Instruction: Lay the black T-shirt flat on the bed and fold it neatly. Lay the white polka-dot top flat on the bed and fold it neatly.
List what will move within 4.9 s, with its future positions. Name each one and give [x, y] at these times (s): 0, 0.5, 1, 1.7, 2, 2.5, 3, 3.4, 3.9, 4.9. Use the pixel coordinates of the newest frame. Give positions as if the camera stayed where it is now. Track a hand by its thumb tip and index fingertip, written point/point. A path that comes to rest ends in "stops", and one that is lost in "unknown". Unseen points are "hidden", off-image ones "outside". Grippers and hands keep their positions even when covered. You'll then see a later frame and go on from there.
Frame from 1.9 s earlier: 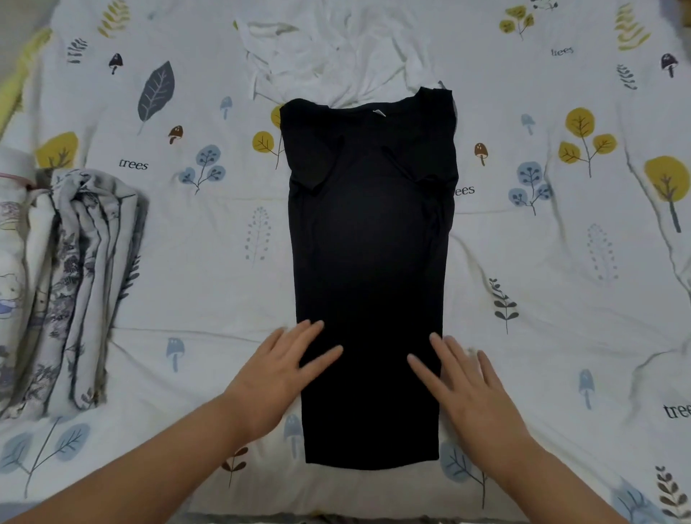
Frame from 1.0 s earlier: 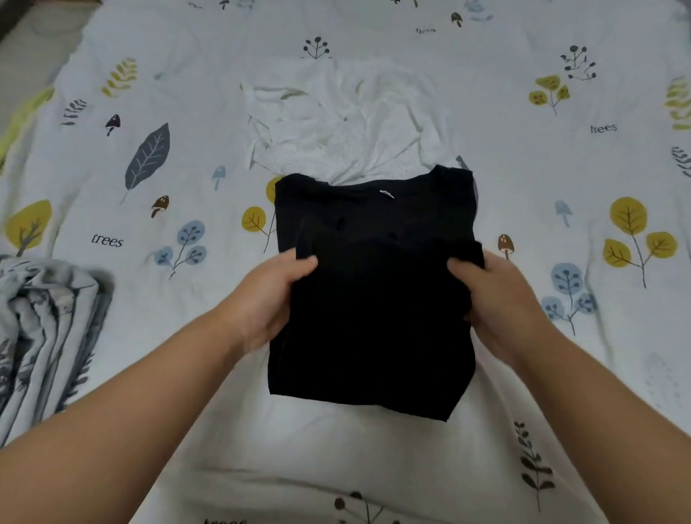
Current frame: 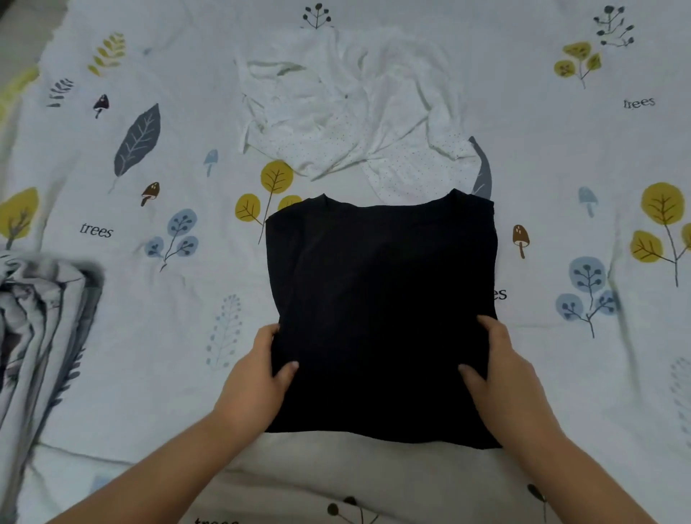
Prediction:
black T-shirt: [382, 322] [384, 320] [385, 246] [382, 277] [292, 284] hidden hidden outside outside outside
left hand: [295, 353]/[285, 321] [287, 419]/[300, 396] [289, 188]/[287, 196] [308, 256]/[297, 233] [155, 256]/[132, 206] unknown
right hand: [461, 360]/[476, 308] [485, 441]/[467, 389] [473, 202]/[486, 185] [456, 261]/[464, 247] [404, 243]/[407, 218] unknown

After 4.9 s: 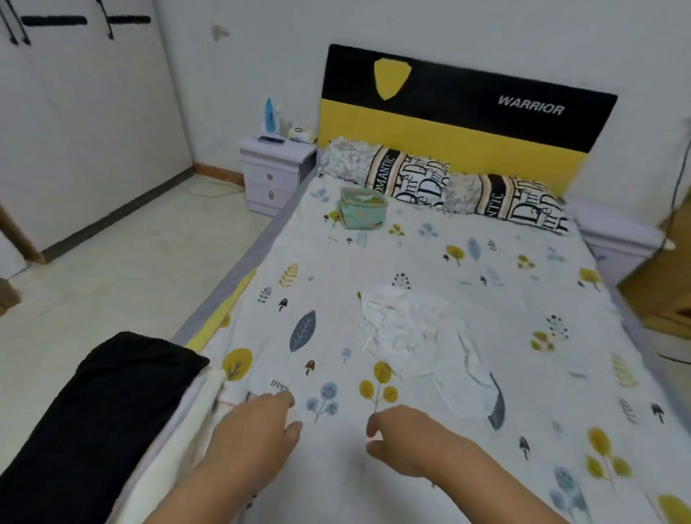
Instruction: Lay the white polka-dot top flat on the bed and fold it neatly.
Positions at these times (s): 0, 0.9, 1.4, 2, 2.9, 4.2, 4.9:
white polka-dot top: [426, 340] [426, 340] [418, 342] [437, 353] [567, 324] [672, 385] [617, 407]
left hand: [302, 403]/[299, 385] [400, 402]/[400, 390] [404, 369]/[401, 368] [446, 317]/[434, 319] unknown
right hand: [367, 435]/[371, 429] [484, 417]/[482, 397] [466, 406]/[460, 402] [525, 401]/[525, 404] outside unknown

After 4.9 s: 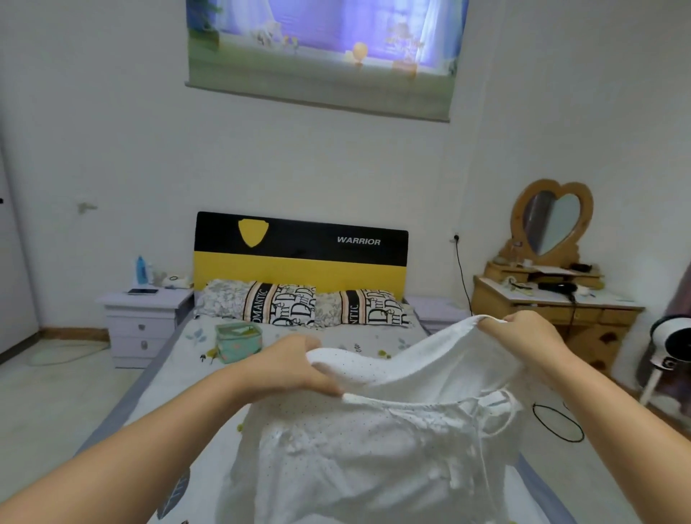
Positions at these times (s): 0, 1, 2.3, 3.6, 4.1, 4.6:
white polka-dot top: [378, 443] [342, 448] [331, 492] outside outside outside
left hand: [344, 394]/[333, 371] [249, 322]/[253, 335] [229, 359]/[215, 368] [264, 503]/[249, 499] [272, 473]/[266, 484] [251, 505]/[246, 513]
right hand: [477, 320]/[499, 345] [451, 364]/[444, 376] [451, 399]/[465, 405] [400, 502]/[416, 512] [376, 491]/[376, 498] [371, 503]/[376, 511]

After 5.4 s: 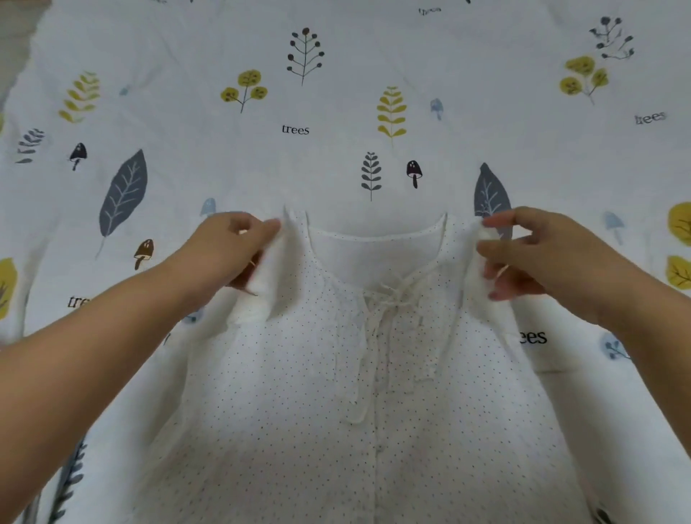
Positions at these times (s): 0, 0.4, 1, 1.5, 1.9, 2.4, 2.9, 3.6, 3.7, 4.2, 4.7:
white polka-dot top: [373, 389] [375, 386] [370, 364] [371, 386] [374, 403] [367, 412] [370, 398] [372, 280] [374, 261] [376, 268] [379, 334]
left hand: [275, 218]/[271, 237] [283, 236]/[261, 228] [301, 252]/[285, 211] [232, 337]/[205, 304] [192, 423]/[174, 422] [288, 493]/[307, 460] outside/[283, 495] [258, 237]/[285, 236] [250, 202]/[281, 198] [285, 257]/[251, 252] [271, 317]/[251, 322]
right hand: [475, 248]/[474, 232] [456, 259]/[475, 257] [430, 251]/[449, 208] [513, 352]/[527, 318] [545, 482]/[550, 478] outside/[426, 478] outside/[435, 505] [473, 237]/[451, 225] [476, 201]/[459, 192] [441, 264]/[490, 252] [474, 337]/[499, 323]

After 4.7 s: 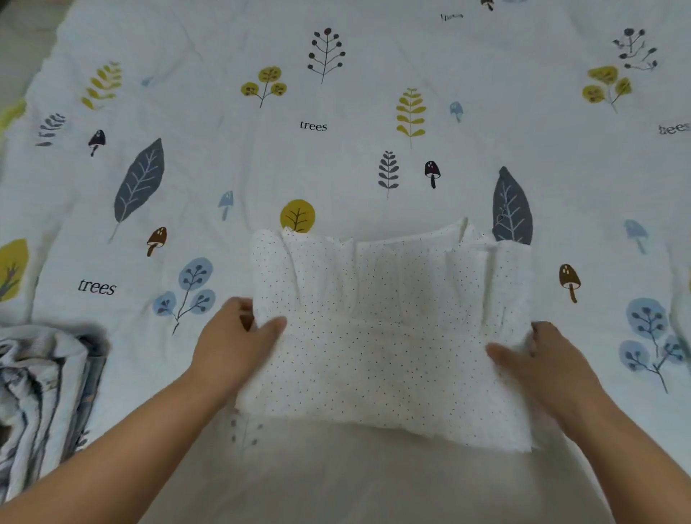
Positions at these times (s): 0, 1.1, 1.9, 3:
white polka-dot top: [389, 335] [320, 315] [269, 365] outside
left hand: [283, 310]/[262, 313] [279, 288]/[241, 267] [176, 390]/[182, 289] unknown
right hand: [490, 340]/[516, 328] [312, 325]/[311, 291] [263, 391]/[261, 324] unknown

